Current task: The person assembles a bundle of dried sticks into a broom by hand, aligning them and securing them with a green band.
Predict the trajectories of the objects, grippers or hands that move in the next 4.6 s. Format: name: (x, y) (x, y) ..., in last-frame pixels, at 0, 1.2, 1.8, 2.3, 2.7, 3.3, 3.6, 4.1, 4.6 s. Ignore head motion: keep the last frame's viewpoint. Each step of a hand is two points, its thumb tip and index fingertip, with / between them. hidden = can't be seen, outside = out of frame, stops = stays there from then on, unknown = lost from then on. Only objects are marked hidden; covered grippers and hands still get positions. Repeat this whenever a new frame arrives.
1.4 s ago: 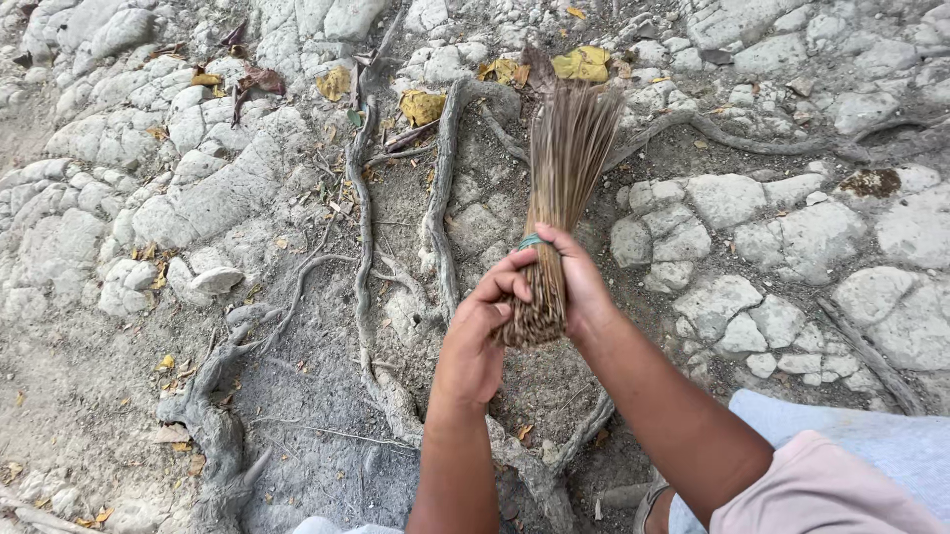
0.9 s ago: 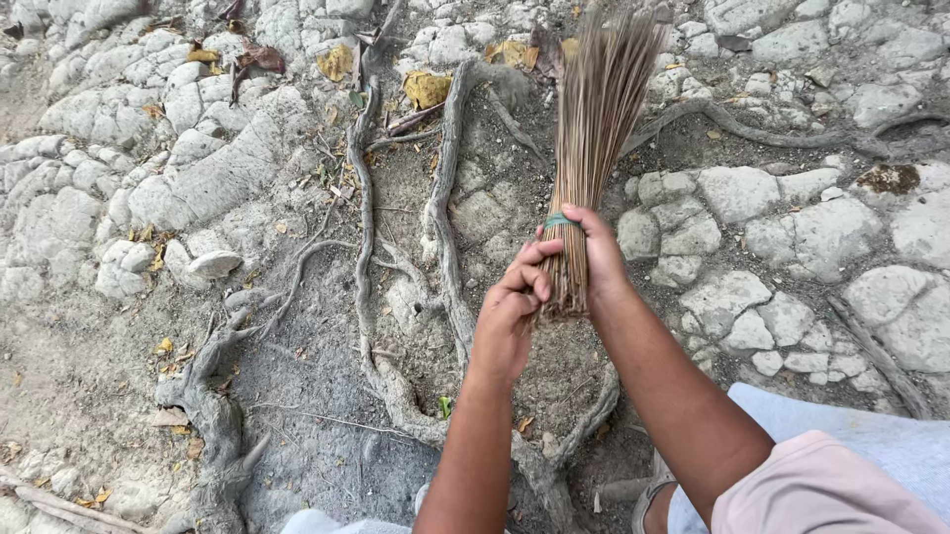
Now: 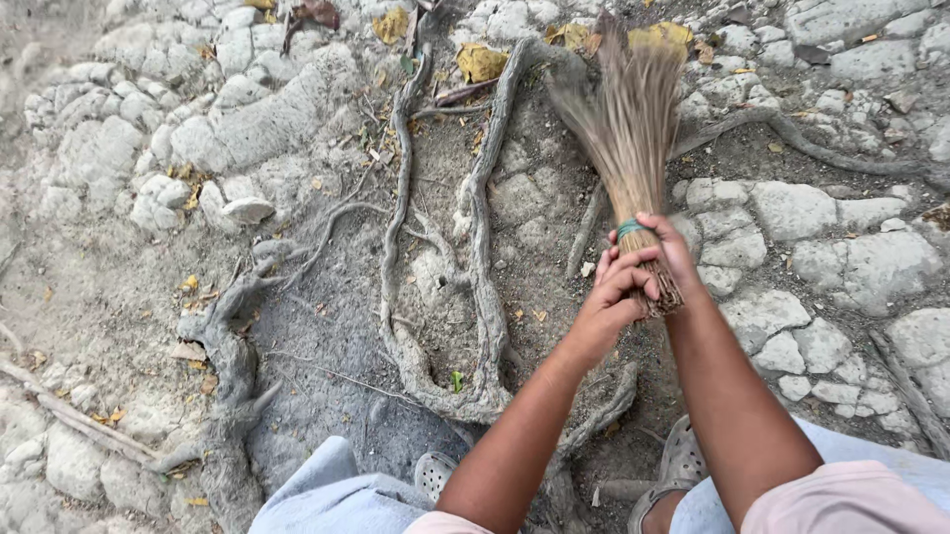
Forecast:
stick broom with green band: (632, 178) (608, 161) (489, 228) (443, 235) (457, 146) (456, 191) (469, 214) (488, 223) (482, 167)
left hand: (653, 311)/(657, 298) (616, 267)/(624, 228) (507, 239)/(514, 246) (471, 262)/(466, 270) (466, 206)/(464, 200) (457, 230)/(459, 227) (480, 240)/(474, 243) (495, 249)/(496, 246) (495, 196)/(489, 202)
right hand: (639, 215)/(619, 226) (612, 191)/(603, 197) (518, 241)/(512, 251) (469, 272)/(484, 256) (468, 214)/(478, 196) (472, 234)/(499, 225) (497, 245)/(504, 245) (500, 257)/(514, 252) (489, 204)/(489, 203)

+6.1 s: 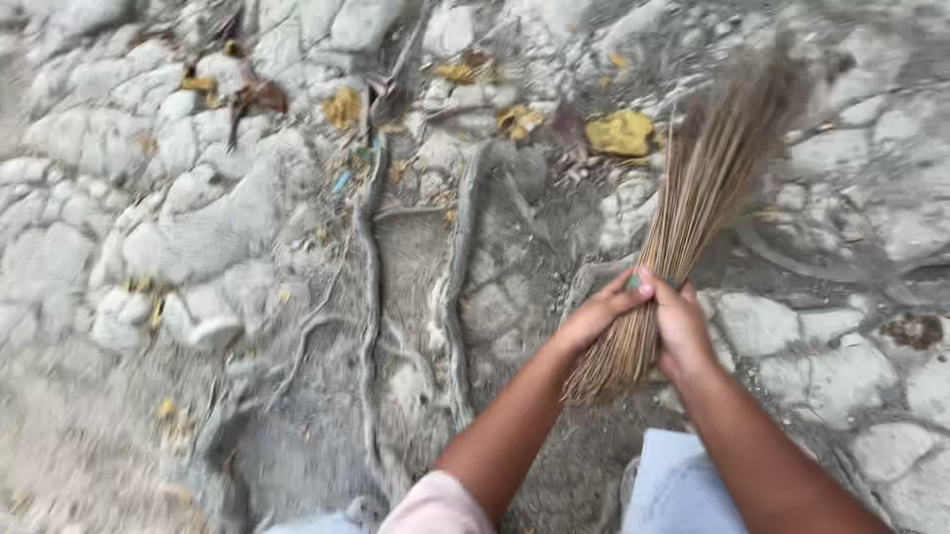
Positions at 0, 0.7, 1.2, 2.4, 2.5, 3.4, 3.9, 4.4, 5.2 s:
stick broom with green band: (686, 223) (561, 242) (573, 254) (577, 245) (581, 253) (574, 177) (580, 128) (488, 165) (445, 217)
left hand: (643, 294)/(641, 276) (587, 288)/(561, 272) (611, 308)/(563, 290) (591, 401)/(591, 379) (587, 400)/(584, 381) (549, 269)/(547, 227) (530, 239)/(525, 225) (484, 247)/(503, 246) (454, 254)/(494, 255)
right hand: (650, 279)/(644, 275) (579, 277)/(562, 283) (589, 281)/(571, 296) (565, 308)/(552, 326) (562, 310)/(552, 327) (596, 206)/(581, 223) (571, 136)/(562, 155) (501, 192)/(503, 205) (462, 252)/(468, 252)

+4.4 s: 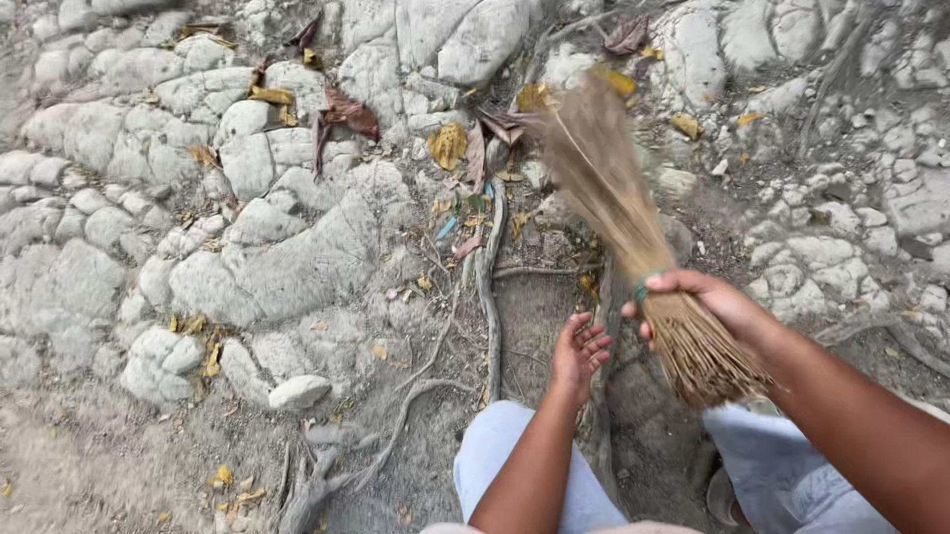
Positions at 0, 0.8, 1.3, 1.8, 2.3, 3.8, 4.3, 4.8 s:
stick broom with green band: (635, 245) (552, 291) (520, 301) (516, 242) (541, 243) (596, 215) (581, 183) (523, 146)
left hand: (574, 321)/(589, 317) (578, 348)/(605, 341) (589, 362)/(585, 344) (559, 314)/(551, 289) (574, 305)/(561, 282) (541, 315)/(576, 296) (530, 320)/(559, 296) (509, 322)/(526, 291)
right hand: (662, 285)/(644, 293) (579, 341)/(575, 336) (555, 350)/(552, 335) (540, 298)/(540, 286) (563, 290)/(559, 281) (608, 268)/(598, 271) (580, 244)/(581, 239) (525, 193)/(518, 200)

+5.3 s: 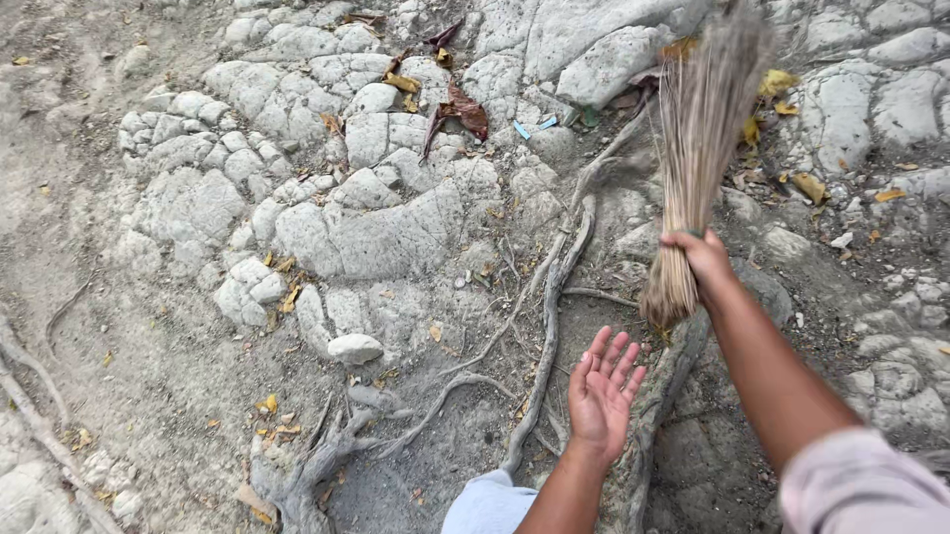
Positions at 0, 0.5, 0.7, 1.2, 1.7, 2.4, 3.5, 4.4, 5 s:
stick broom with green band: (693, 178) (685, 251) (717, 262) (742, 234) (676, 224) (578, 199) (701, 245) outside (233, 294)
left hand: (587, 355)/(608, 328) (633, 359)/(665, 353) (626, 359)/(661, 352) (612, 360)/(640, 351) (615, 362)/(640, 354) (633, 375)/(661, 371) (646, 476)/(635, 453) unknown
right hand: (669, 240)/(674, 234) (680, 307)/(682, 299) (675, 289)/(670, 293) (685, 252)/(686, 256) (679, 266)/(665, 269) (591, 224)/(584, 236) (724, 306)/(733, 287) unknown

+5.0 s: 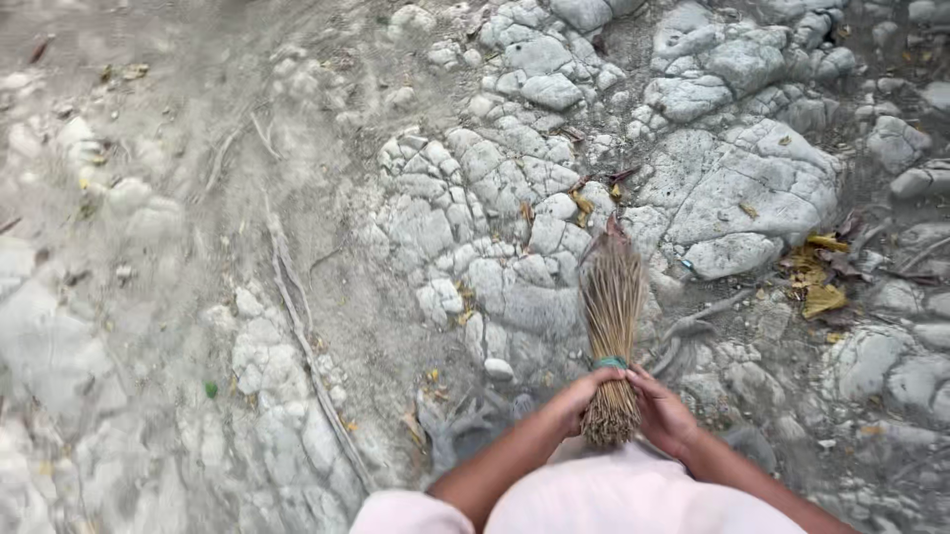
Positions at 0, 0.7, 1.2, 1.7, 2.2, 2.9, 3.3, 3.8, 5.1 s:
stick broom with green band: (610, 341) (590, 228) (569, 190) (455, 168) (514, 195) (551, 192) (597, 171) (582, 178) (608, 147)
left hand: (623, 376)/(633, 386) (587, 236)/(596, 255) (555, 209)/(556, 229) (435, 179)/(435, 192) (476, 205)/(474, 218) (535, 220)/(539, 227) (554, 193)/(562, 183) (549, 190)/(554, 186) (582, 162)/(587, 167)
right hand: (637, 375)/(626, 364) (599, 252)/(590, 249) (572, 215)/(558, 212) (446, 172)/(441, 171) (485, 197)/(492, 207) (533, 197)/(550, 212) (557, 194)/(573, 210) (549, 205)/(556, 211) (575, 170)/(587, 182)

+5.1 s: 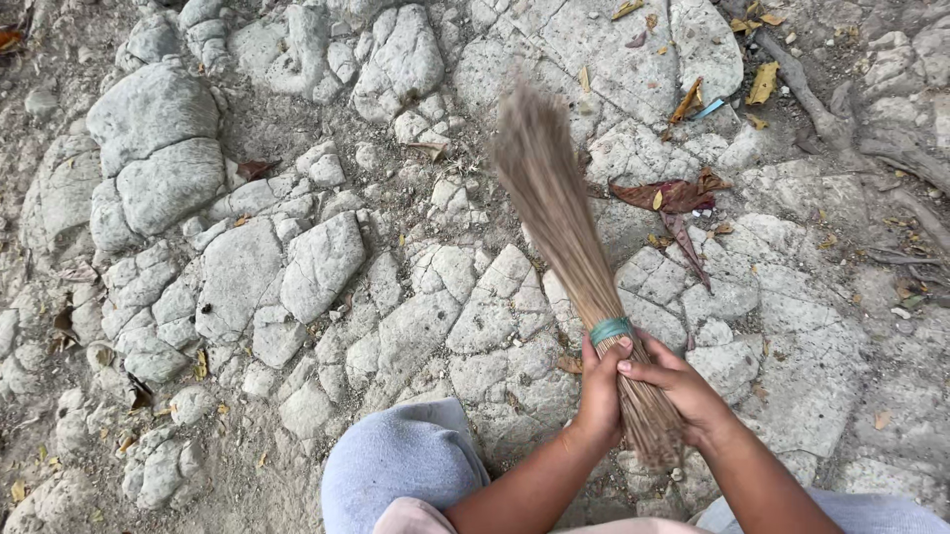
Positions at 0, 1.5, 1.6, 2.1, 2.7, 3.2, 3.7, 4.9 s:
stick broom with green band: (585, 274) (594, 257) (602, 254) (595, 250) (558, 257) (586, 239) (590, 210) (599, 187)
left hand: (622, 346)/(607, 327) (587, 315)/(568, 288) (594, 320)/(577, 287) (596, 307)/(572, 283) (575, 314)/(554, 300) (596, 306)/(573, 288) (593, 280)/(570, 257) (595, 263)/(569, 237)
right hand: (629, 365)/(627, 334) (580, 332)/(576, 317) (587, 338)/(583, 322) (595, 333)/(589, 315) (585, 336)/(580, 318) (603, 326)/(599, 306) (598, 304)/(597, 280) (609, 254)/(598, 252)

